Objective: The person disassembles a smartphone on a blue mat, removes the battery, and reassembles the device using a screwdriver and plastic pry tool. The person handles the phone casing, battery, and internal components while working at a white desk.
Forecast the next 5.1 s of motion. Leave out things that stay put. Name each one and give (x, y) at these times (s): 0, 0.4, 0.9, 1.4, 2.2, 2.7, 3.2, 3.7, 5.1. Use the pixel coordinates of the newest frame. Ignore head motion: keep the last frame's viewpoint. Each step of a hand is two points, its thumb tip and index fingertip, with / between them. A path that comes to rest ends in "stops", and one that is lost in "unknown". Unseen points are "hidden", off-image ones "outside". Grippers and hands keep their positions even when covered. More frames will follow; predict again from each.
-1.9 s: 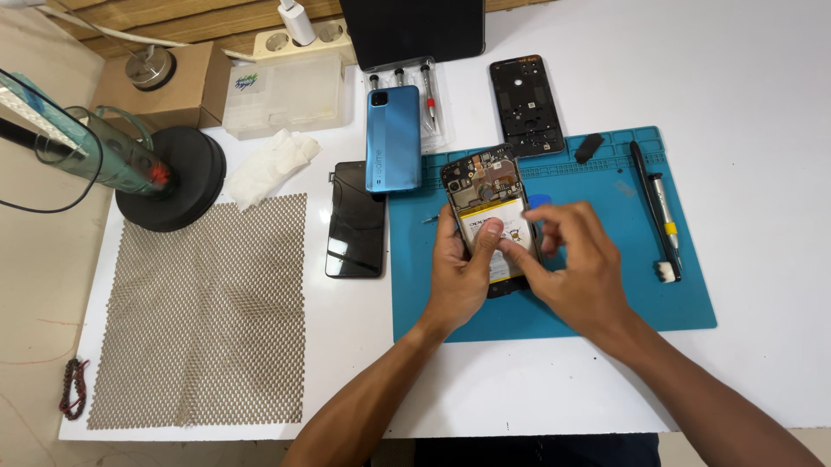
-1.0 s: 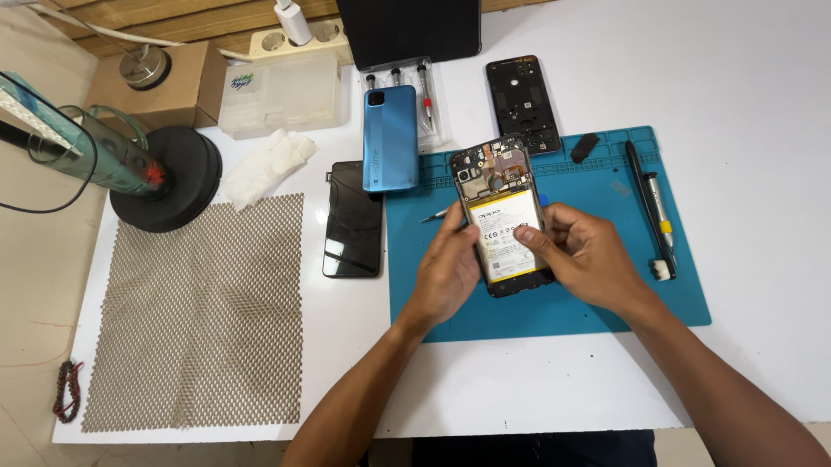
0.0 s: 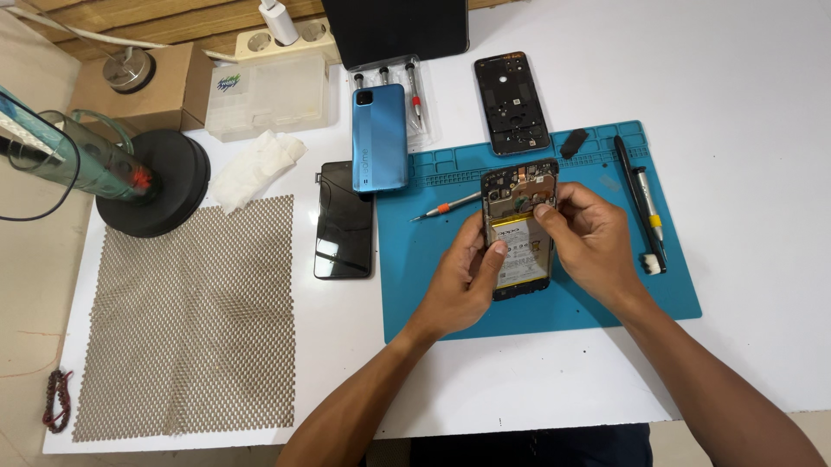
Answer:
opened smartphone with exposed battery: (519, 228) (525, 230) (523, 231) (523, 231) (523, 232) (526, 236) (523, 238) (523, 238) (492, 272)
left hand: (504, 248)/(511, 208) (508, 252)/(512, 212) (506, 251)/(512, 212) (507, 250)/(514, 214) (506, 251)/(515, 214) (507, 254)/(516, 216) (503, 254)/(515, 216) (503, 253)/(513, 216) (492, 253)/(505, 230)
right hand: (540, 211)/(534, 211) (549, 211)/(538, 211) (549, 212)/(537, 207) (540, 219)/(536, 208) (541, 220)/(533, 206) (546, 225)/(539, 207) (542, 226)/(533, 208) (541, 227)/(530, 204) (552, 189)/(557, 184)

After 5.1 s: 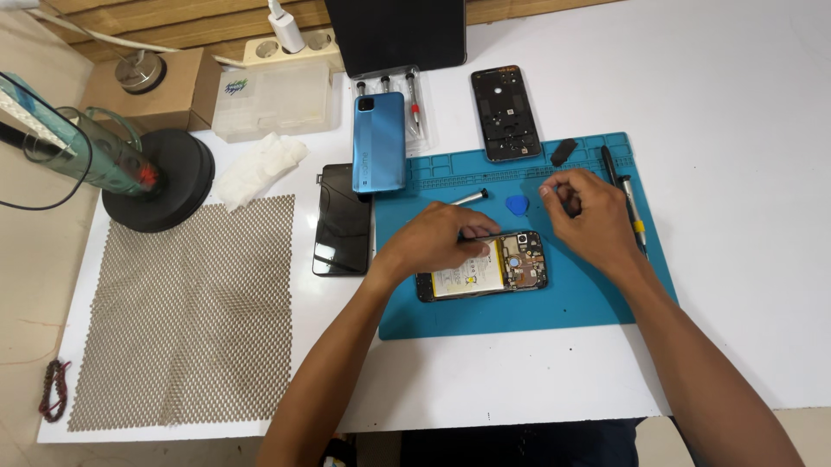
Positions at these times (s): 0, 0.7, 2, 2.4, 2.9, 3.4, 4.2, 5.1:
opened smartphone with exposed battery: (483, 267) (478, 259) (486, 278) (486, 278) (486, 278) (488, 286) stops
black motherboard cover plate: (503, 109) (492, 103) (522, 211) (526, 230) (526, 250) (530, 268) stops
left hand: (484, 251)/(497, 229) (482, 246)/(484, 231) (527, 247)/(510, 167) (531, 270)/(524, 205) (531, 290)/(527, 218) (523, 312)/(527, 244) (520, 308)/(528, 245) (532, 303)/(530, 240)
right hand: (543, 192)/(548, 186) (498, 138)/(501, 86) (548, 207)/(544, 199) (554, 221)/(547, 210) (546, 245)/(548, 219) (546, 268)/(539, 242) (544, 268)/(540, 247) (551, 256)/(543, 237)

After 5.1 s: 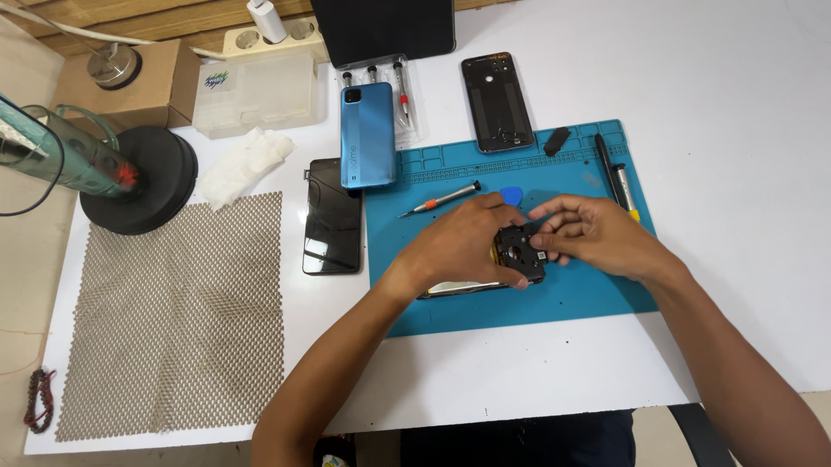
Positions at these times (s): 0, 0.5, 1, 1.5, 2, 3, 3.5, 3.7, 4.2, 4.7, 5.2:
black motherboard cover plate: (519, 254) (551, 225) (549, 226) (533, 244) (519, 255) stops
left hand: (520, 292)/(517, 227) (499, 254)/(505, 259) (499, 252)/(506, 257) (499, 254)/(500, 251) (506, 265)/(505, 229) (510, 298)/(508, 241) (509, 290)/(506, 242) (507, 289)/(503, 245) (507, 289)/(506, 246) (510, 283)/(512, 238) (510, 284)/(507, 238)
right hand: (539, 243)/(531, 224) (567, 209)/(560, 198) (563, 215)/(557, 200) (550, 229)/(543, 215) (532, 242)/(531, 235) (530, 247)/(532, 232) (535, 246)/(534, 233) (535, 246)/(534, 231) (534, 243)/(531, 231) (533, 255)/(528, 237) (536, 291)/(522, 233)

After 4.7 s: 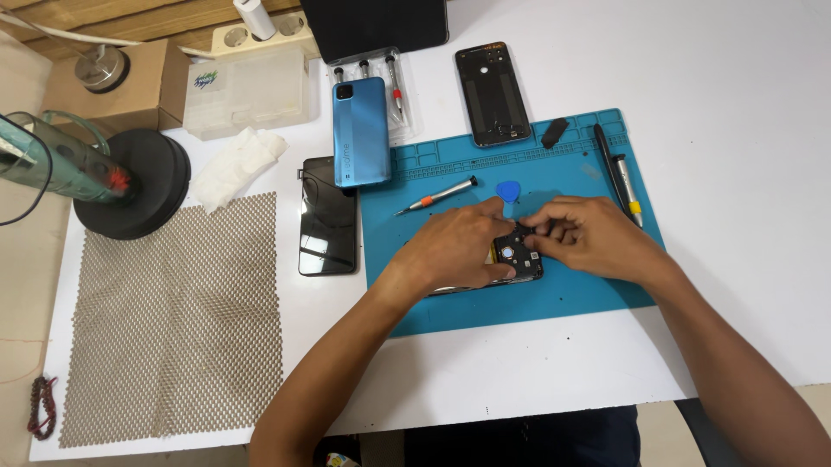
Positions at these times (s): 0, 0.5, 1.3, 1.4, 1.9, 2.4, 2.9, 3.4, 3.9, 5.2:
black motherboard cover plate: (517, 252) (517, 251) (519, 255) (519, 253) (518, 253) (520, 254) (517, 253) (521, 252) (526, 235) (552, 184)
left hand: (507, 279)/(509, 234) (507, 280)/(504, 234) (504, 274)/(505, 237) (504, 252)/(511, 236) (504, 224)/(503, 223) (505, 227)/(502, 222) (509, 227)/(503, 222) (494, 220)/(507, 218) (510, 197)/(517, 206) (503, 224)/(512, 225)
right hand: (530, 250)/(525, 232) (534, 287)/(519, 228) (527, 288)/(522, 238) (529, 288)/(522, 236) (530, 297)/(522, 232) (529, 299)/(520, 235) (527, 298)/(527, 227) (534, 296)/(528, 227) (542, 262)/(531, 226) (571, 183)/(562, 205)

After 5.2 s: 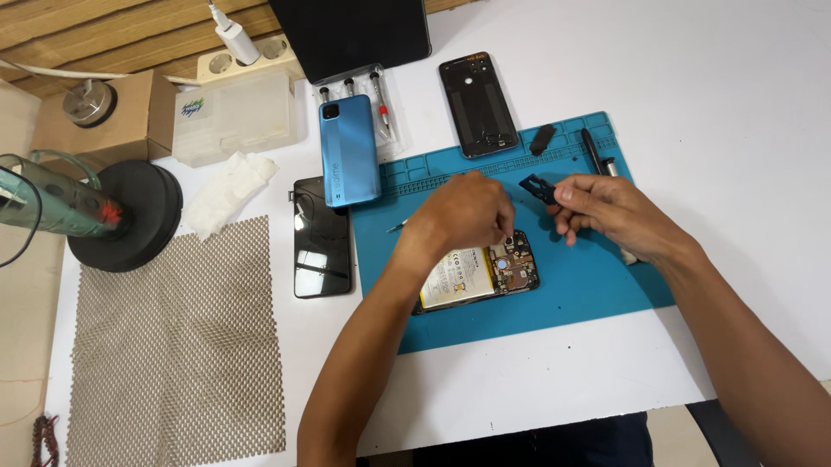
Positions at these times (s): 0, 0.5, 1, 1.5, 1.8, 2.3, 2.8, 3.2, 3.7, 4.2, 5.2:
black motherboard cover plate: (540, 191) (533, 192) (533, 193) (531, 203) (523, 246) (512, 262) stops
left hand: (494, 233)/(503, 234) (503, 254)/(504, 243) (473, 240)/(498, 242) (495, 237)/(496, 238) (475, 236)/(489, 236) (487, 257)/(490, 243) (482, 240)/(487, 240) (487, 245)/(492, 240) (487, 241)/(493, 241) (490, 240)/(496, 239) (495, 245)/(493, 235)
right hand: (559, 189)/(553, 211) (553, 203)/(547, 205) (551, 209)/(547, 206) (546, 223)/(541, 209) (543, 279)/(531, 225) (528, 308)/(522, 241) stops

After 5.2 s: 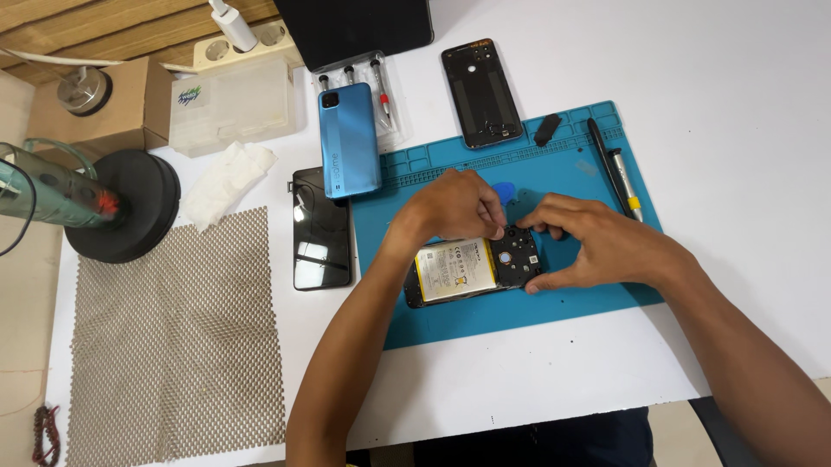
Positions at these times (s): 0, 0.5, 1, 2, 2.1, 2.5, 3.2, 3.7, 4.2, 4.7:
black motherboard cover plate: (515, 256) (520, 236) (529, 206) (532, 195) (534, 182) (541, 172) (539, 175) (532, 196) (518, 255) (515, 257)
left hand: (498, 237)/(496, 226) (504, 204)/(517, 202) (519, 182)/(515, 181) (517, 193)/(516, 170) (508, 197)/(499, 184) (495, 226)/(497, 230) (510, 239)/(494, 225) (527, 245)/(501, 175) (518, 289)/(497, 220) (520, 295)/(489, 241)
right hand: (528, 301)/(523, 233) (539, 274)/(528, 208) (546, 243)/(528, 176) (554, 206)/(553, 185) (558, 198)/(558, 183) (563, 185)/(565, 174) (567, 187)/(566, 183) (551, 214)/(554, 208) (527, 242)/(530, 225) (524, 239)/(532, 238)

